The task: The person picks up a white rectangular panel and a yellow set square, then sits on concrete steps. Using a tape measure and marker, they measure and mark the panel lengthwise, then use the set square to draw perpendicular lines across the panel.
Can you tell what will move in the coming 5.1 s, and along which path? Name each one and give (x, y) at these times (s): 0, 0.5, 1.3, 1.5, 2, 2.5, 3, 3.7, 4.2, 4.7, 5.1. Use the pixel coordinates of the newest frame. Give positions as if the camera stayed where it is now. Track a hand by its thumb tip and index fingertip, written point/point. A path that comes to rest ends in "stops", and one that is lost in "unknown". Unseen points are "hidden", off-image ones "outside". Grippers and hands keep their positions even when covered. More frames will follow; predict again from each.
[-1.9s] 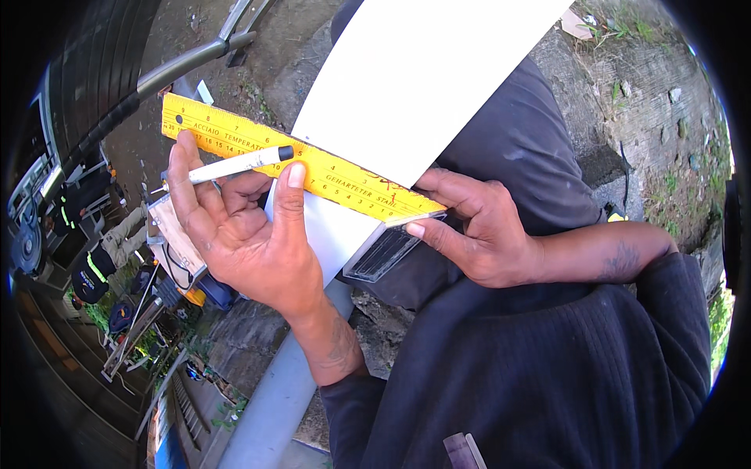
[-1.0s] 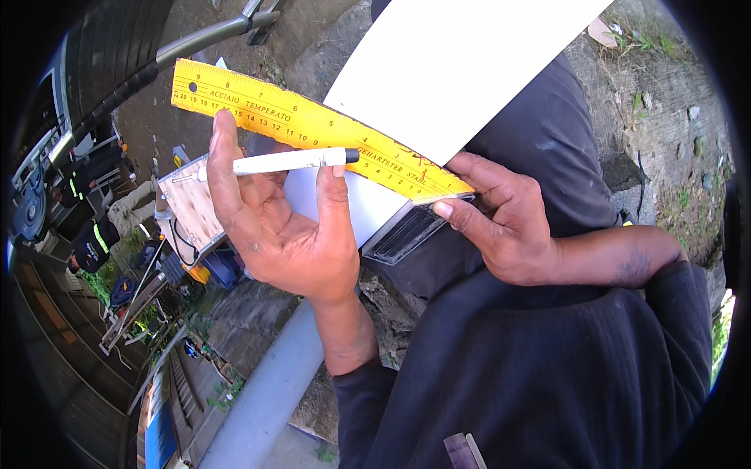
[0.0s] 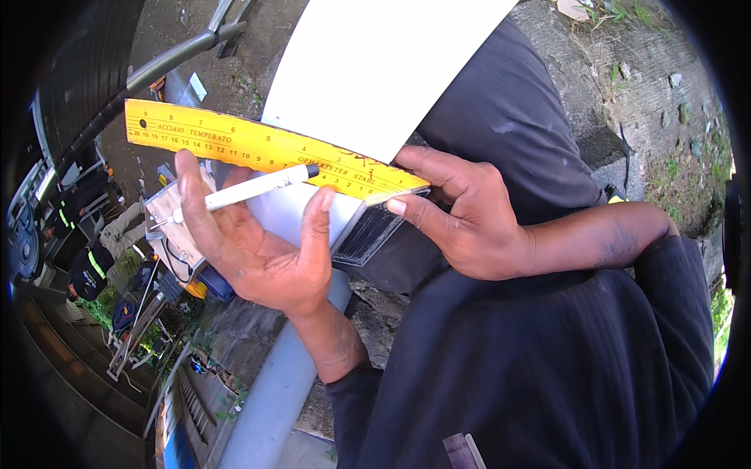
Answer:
yellow set square with black handle: (285, 149) (289, 148) (290, 139) (235, 126) (216, 122) (291, 142) stops
white marker with black end: (244, 191) (257, 190) (260, 183) (250, 185) (252, 180) (548, 196) (512, 134) (482, 137) (477, 141) (455, 122) (480, 110)
white rectangular panel: (354, 91) (362, 80) (366, 69) outside (386, 1) (350, 84) (349, 88) (346, 91) (348, 88) (340, 89) (341, 88)
left hand: (326, 186)/(177, 175) (348, 183)/(198, 173) (354, 178)/(207, 162) (355, 176)/(213, 159) (356, 172)/(192, 174) (358, 173)/(247, 146) (358, 172)/(277, 146) (357, 169)/(287, 153) (354, 170)/(291, 155) (358, 172)/(296, 161) (358, 173)/(293, 162)
right hand: (394, 199)/(383, 156) (393, 197)/(383, 155) (476, 188)/(440, 112) (341, 189)/(292, 162) (306, 168)/(258, 154) (563, 270)/(500, 193) (453, 169)/(439, 156) (435, 155)/(416, 154) (439, 158)/(412, 152) (405, 145)/(390, 143) (431, 140)/(404, 140)

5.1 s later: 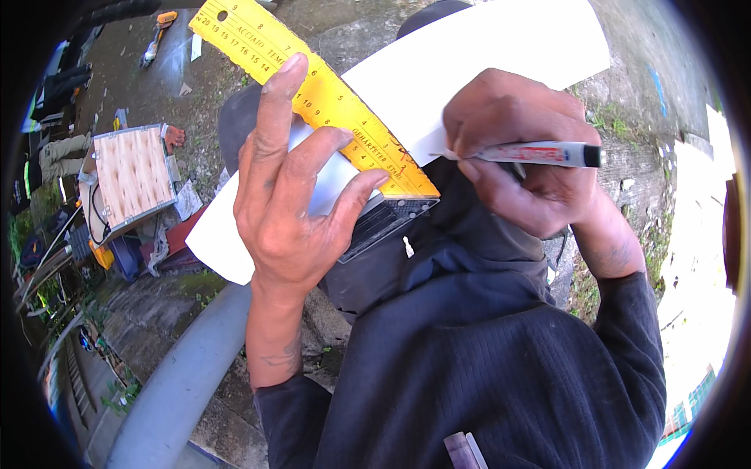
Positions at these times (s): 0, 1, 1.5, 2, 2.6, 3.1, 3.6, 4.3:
yellow set square with black handle: (341, 115) (324, 127) (320, 130) stops
white marker with black end: (526, 154) (434, 192) stops
white rectangular panel: (408, 96) (408, 100) (394, 107) stops
left hand: (374, 174)/(341, 134) (358, 192)/(316, 129) (368, 241)/(325, 135) (370, 236)/(328, 137) (368, 233)/(329, 137) (368, 232)/(329, 140) (365, 230)/(361, 161) (365, 234)/(363, 173)
right hand: (477, 163)/(467, 153) (413, 201)/(418, 197) stops

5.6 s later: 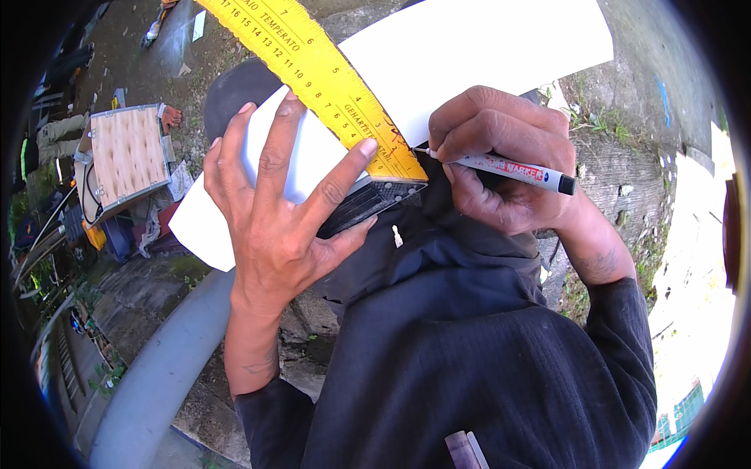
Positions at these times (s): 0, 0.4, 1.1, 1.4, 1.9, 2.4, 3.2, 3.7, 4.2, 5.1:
yellow set square with black handle: (336, 89) (335, 89) (332, 90) (332, 90) (325, 92) (321, 99) (311, 105) (310, 108) (315, 108) (324, 112)
white marker with black end: (502, 168) (503, 163) (502, 149) (503, 155) (499, 150) (495, 155) (552, 140) (433, 187) (431, 181) (444, 184)
white rectangular panel: (397, 84) (397, 85) (398, 82) (399, 80) (401, 82) (404, 84) (419, 78) (420, 82) (422, 78) (425, 85)
left hand: (348, 215)/(362, 150) (349, 214)/(362, 149) (347, 218)/(366, 153) (347, 217)/(363, 152) (348, 219)/(363, 153) (344, 219)/(359, 153) (347, 221)/(355, 156) (349, 221)/(343, 137) (352, 221)/(343, 136) (319, 159)/(275, 90)
right hand: (460, 158)/(459, 156) (449, 153)/(451, 151) (447, 146)/(445, 143) (449, 150)/(453, 147) (444, 147)/(450, 139) (446, 148)/(446, 144) (505, 160)/(487, 143) (415, 198)/(405, 177) (403, 191)/(401, 192) (403, 201)/(408, 217)

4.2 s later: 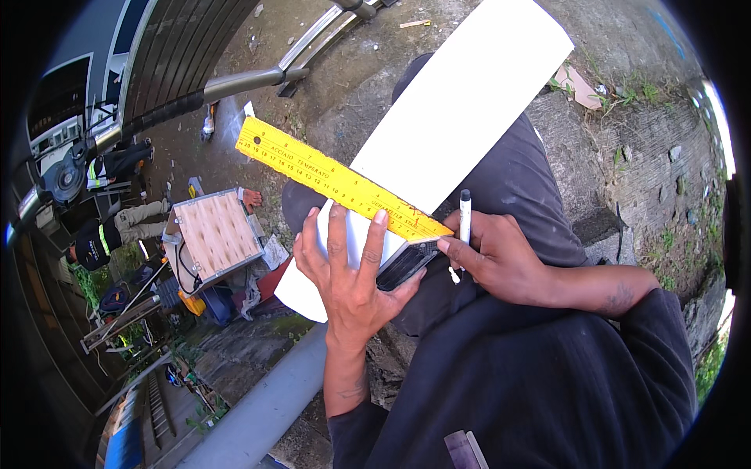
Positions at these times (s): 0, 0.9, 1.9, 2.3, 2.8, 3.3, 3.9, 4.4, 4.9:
yellow set square with black handle: (361, 195) (366, 200) (188, 259) (399, 226) (420, 218) (423, 218) (428, 222) (421, 227) (422, 229)
white marker with black end: (465, 226) (468, 229) (586, 89) (510, 212) (525, 232) (531, 243) (528, 249) (527, 257) (526, 259)
white rectangular panel: (419, 159) (414, 172) (347, 266) (347, 266) (369, 208) (377, 216) (395, 201) (430, 182) (425, 187)
left hand: (414, 270)/(384, 214) (372, 233)/(327, 192) (190, 360)/(180, 321) (302, 229)/(325, 217) (354, 252)/(297, 231) (383, 283)/(313, 250) (368, 262)/(322, 235) (358, 258)/(324, 236) (364, 257)/(322, 235)
right hand: (442, 242)/(445, 240) (439, 251)/(448, 261) (527, 98)/(401, 115) (485, 237)/(478, 228) (499, 249)/(500, 254) (507, 253)/(508, 253) (506, 258)/(511, 258) (505, 261)/(506, 259) (506, 266)/(506, 263)

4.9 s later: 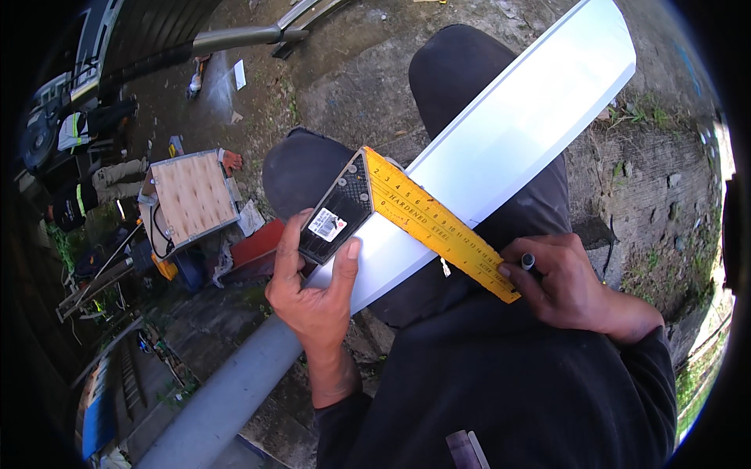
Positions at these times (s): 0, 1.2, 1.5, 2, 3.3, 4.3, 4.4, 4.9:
white marker with black end: (527, 263) (555, 176) (512, 166) (517, 176) (500, 169) (507, 172) stops
white rectangular panel: (462, 178) (493, 227) (441, 207) (424, 215) (421, 211) (430, 212) stops
right hand: (506, 267)/(506, 264) (537, 234)/(496, 192) (470, 195)/(446, 179) (477, 194)/(458, 182) (447, 181)/(441, 171) (468, 191)/(453, 182) (471, 194)/(456, 185) (472, 197)/(458, 188)

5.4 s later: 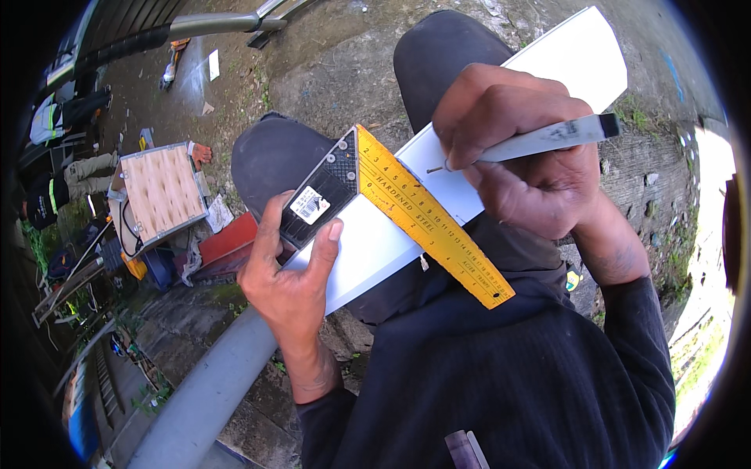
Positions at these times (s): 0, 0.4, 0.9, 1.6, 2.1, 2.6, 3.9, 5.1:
yellow set square with black handle: (415, 210) (408, 202) (400, 200) (406, 195) stops
white marker with black end: (534, 142) (517, 262) (491, 238) (492, 232) (487, 234) (512, 238) (539, 146) (532, 149)
white rectangular panel: (444, 183) (453, 164) (449, 159) (452, 160) (448, 159) (448, 158) (439, 159) (433, 164)
left hand: (331, 224)/(288, 193) (332, 220)/(287, 189) (328, 217)/(277, 189) (407, 231)/(380, 195) (416, 232)/(388, 190) (415, 230)/(394, 188) stops
right hand: (486, 172)/(471, 163) (484, 275)/(491, 246) (462, 240)/(471, 238) (460, 240)/(472, 240) (460, 242)/(470, 240) (478, 234)/(477, 228) (500, 154)/(480, 138) (490, 164)/(478, 147)

